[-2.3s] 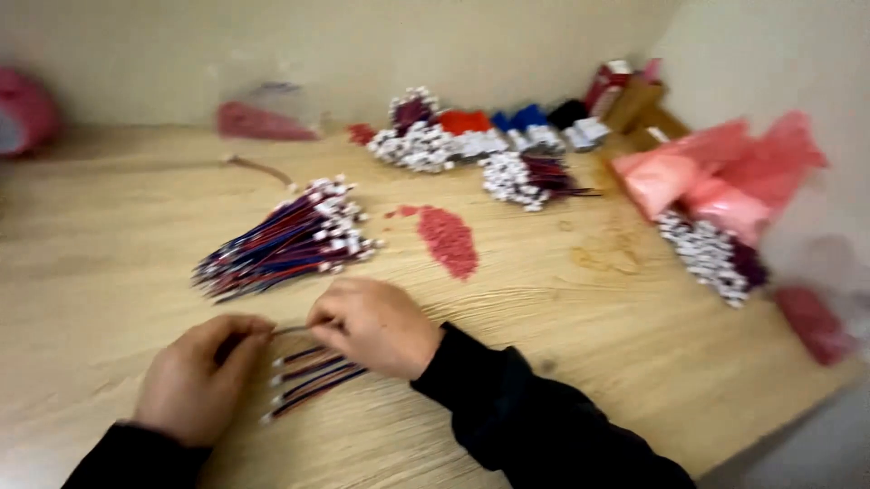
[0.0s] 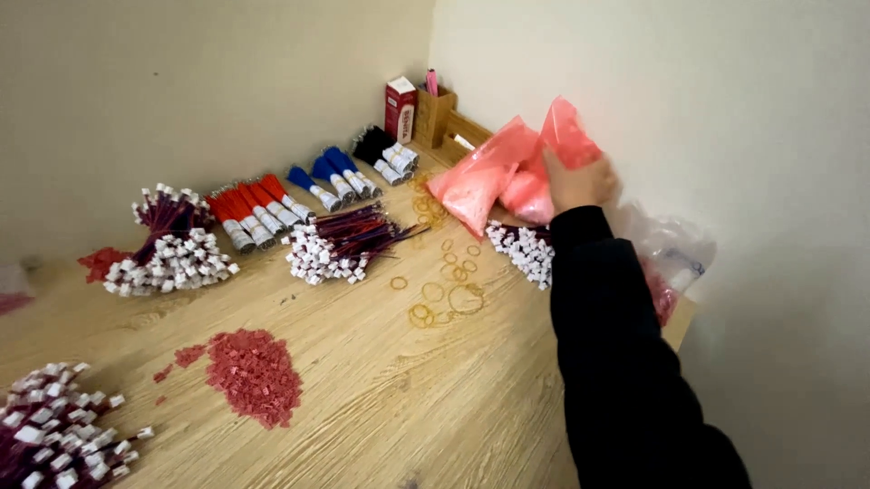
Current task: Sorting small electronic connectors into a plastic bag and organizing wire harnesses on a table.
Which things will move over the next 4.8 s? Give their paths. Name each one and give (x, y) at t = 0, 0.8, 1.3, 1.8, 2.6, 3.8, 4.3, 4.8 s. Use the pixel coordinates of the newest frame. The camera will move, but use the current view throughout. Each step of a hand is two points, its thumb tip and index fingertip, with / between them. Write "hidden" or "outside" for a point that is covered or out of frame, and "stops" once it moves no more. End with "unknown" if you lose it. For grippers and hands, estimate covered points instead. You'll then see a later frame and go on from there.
pink plastic bag of connectors: (555, 160) (603, 48) (276, 475) hidden hidden hidden hidden hidden
right hand: (546, 155)/(598, 157) outside (271, 363)/(260, 318) outside unknown

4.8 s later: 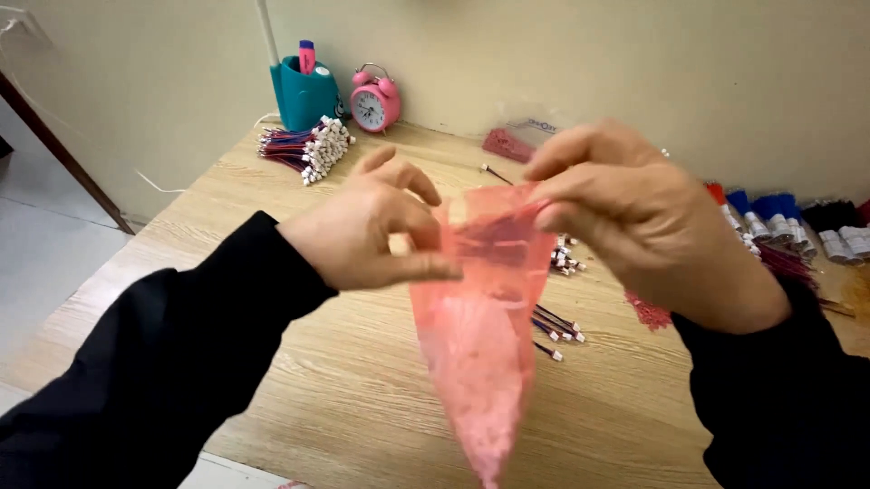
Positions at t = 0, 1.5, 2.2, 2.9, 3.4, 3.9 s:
pink plastic bag of connectors: (483, 319) (489, 215) (459, 230) (461, 231) (463, 230) (488, 251)
left hand: (453, 281)/(430, 270) (410, 209)/(394, 210) (411, 254)/(408, 240) (399, 235)/(405, 228) (373, 213)/(394, 224) (405, 291)/(434, 251)
right hand: (545, 221)/(518, 212) (543, 161)/(533, 163) (481, 184)/(471, 194) (489, 186)/(478, 189) (494, 184)/(483, 186) (521, 223)/(506, 201)

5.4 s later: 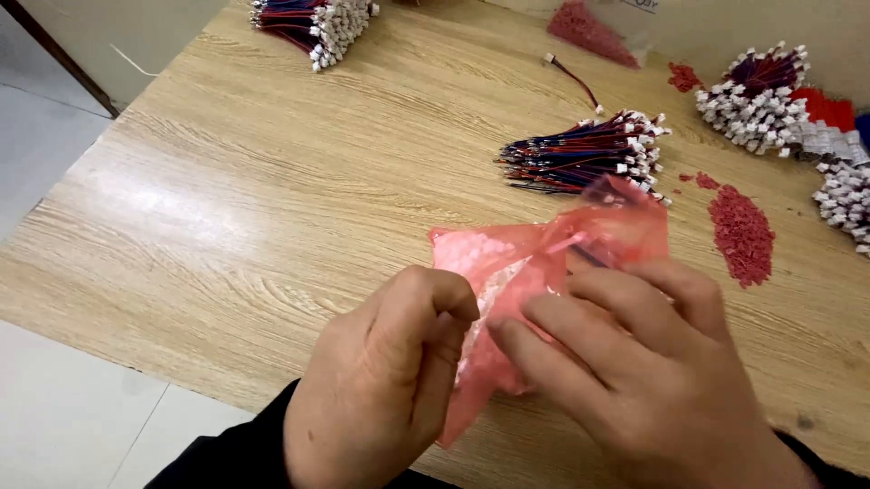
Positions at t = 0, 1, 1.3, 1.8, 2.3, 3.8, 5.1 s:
pink plastic bag of connectors: (530, 278) (509, 311) (508, 317) (519, 321) (522, 316) (437, 243) (481, 164)
left hand: (441, 319)/(461, 310) (430, 346)/(470, 342) (448, 340)/(478, 332) (468, 305)/(497, 288) (477, 303)/(499, 278) (350, 189)/(371, 170) (376, 102)/(418, 116)
right hand: (528, 353)/(514, 333) (517, 334)/(480, 303) (459, 319)/(480, 323) (559, 274)/(528, 282) (564, 296)/(536, 285) (454, 262)/(510, 188) (526, 126)/(509, 106)

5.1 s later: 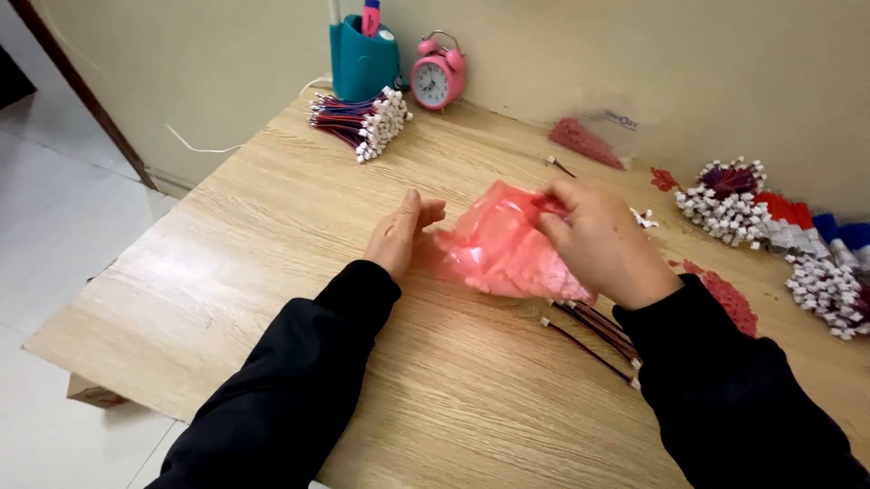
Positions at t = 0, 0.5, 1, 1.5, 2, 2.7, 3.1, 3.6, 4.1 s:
pink plastic bag of connectors: (506, 247) (505, 245) (534, 239) (555, 239) (597, 251) (578, 250) (566, 233) (595, 216) (606, 204)
left hand: (414, 192)/(445, 203) (412, 193)/(444, 205) (414, 195)/(445, 206) (414, 198)/(442, 207) (417, 198)/(415, 175) (426, 223)/(419, 190) (426, 227)/(419, 191) (428, 208)/(429, 185) (465, 162)/(486, 194)
right hand: (544, 220)/(529, 203) (545, 215)/(535, 204) (575, 206)/(559, 190) (594, 205)/(583, 189) (650, 228)/(638, 212) (614, 220)/(602, 219) (605, 207)/(601, 193) (633, 192)/(637, 176) (653, 181)/(662, 170)

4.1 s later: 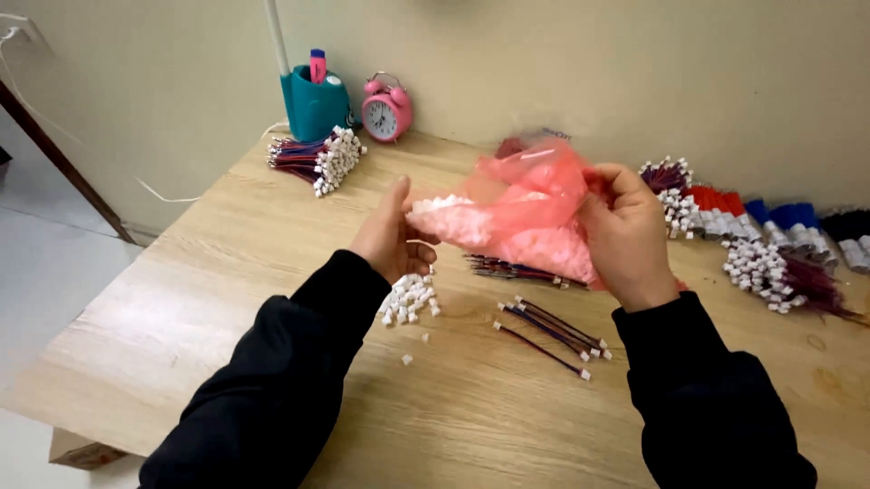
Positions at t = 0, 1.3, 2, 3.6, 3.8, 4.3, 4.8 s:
pink plastic bag of connectors: (523, 211) (623, 304) outside outside hidden hidden hidden
small bunch of finished wire harnesses: (551, 334) (551, 334) (551, 334) (551, 334) (551, 334) (541, 330) (528, 371)
pile of white connectors: (408, 297) (408, 297) (408, 297) (408, 297) (408, 297) (408, 297) (391, 267)
left hand: (407, 185)/(434, 213) (594, 192)/(588, 213) unknown
right hand: (568, 186)/(574, 176) (593, 271)/(593, 246) outside outside (814, 329)/(807, 311) (540, 357)/(551, 317) (536, 387)/(521, 363)

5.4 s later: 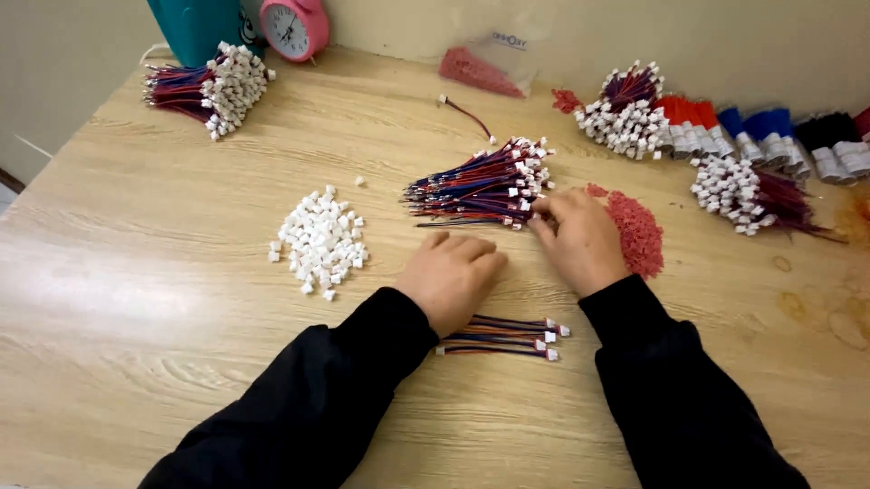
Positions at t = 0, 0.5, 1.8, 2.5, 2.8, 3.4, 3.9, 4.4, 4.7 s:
single red and blue wire harness: (476, 223) (518, 211) (493, 256) (495, 241) (498, 238) (496, 241) (499, 239) (500, 245) (496, 261)
left hand: (496, 279)/(502, 263) (480, 233)/(491, 193) (481, 257)/(488, 254) (481, 241)/(483, 236) (483, 240)/(484, 237) (480, 235)/(481, 235) (478, 234)/(485, 234) (474, 234)/(476, 223) (359, 178)/(356, 158)
right hand: (537, 224)/(533, 209) (566, 220)/(562, 198) (499, 257)/(490, 257) (508, 248)/(504, 247) (515, 241)/(509, 244) (511, 245)/(506, 246) (507, 236)/(502, 223) (506, 248)/(502, 250) (500, 259)/(497, 261)

